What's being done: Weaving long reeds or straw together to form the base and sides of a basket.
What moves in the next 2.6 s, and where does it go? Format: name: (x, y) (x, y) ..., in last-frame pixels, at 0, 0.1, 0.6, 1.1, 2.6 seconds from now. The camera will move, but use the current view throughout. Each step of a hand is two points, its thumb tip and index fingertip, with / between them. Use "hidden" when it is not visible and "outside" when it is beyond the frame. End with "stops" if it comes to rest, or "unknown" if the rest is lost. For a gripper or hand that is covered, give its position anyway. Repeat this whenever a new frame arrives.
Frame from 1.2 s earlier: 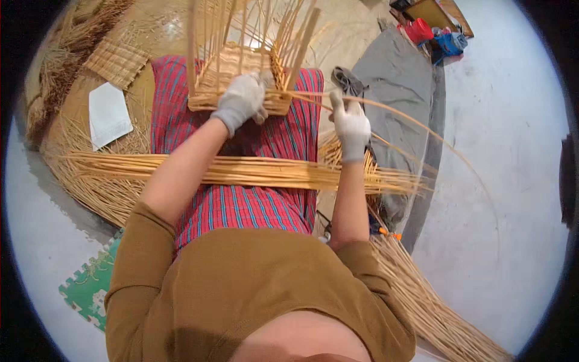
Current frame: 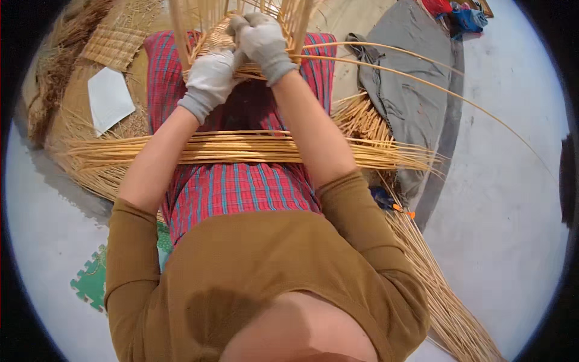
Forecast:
partly woven reed basket: (237, 45) (238, 43) (261, 14) (253, 22) (255, 36)
long weaving reed: (425, 81) (425, 81) (419, 51) (411, 23) (442, 88)
left hand: (241, 76)/(241, 54) (239, 76)/(237, 54) (235, 37)/outside (201, 62)/(210, 37) (230, 88)/(225, 94)
right hand: (231, 25)/(230, 28) (228, 29)/(231, 26) (249, 106)/(247, 103) (228, 55)/(226, 52) (243, 104)/(235, 72)

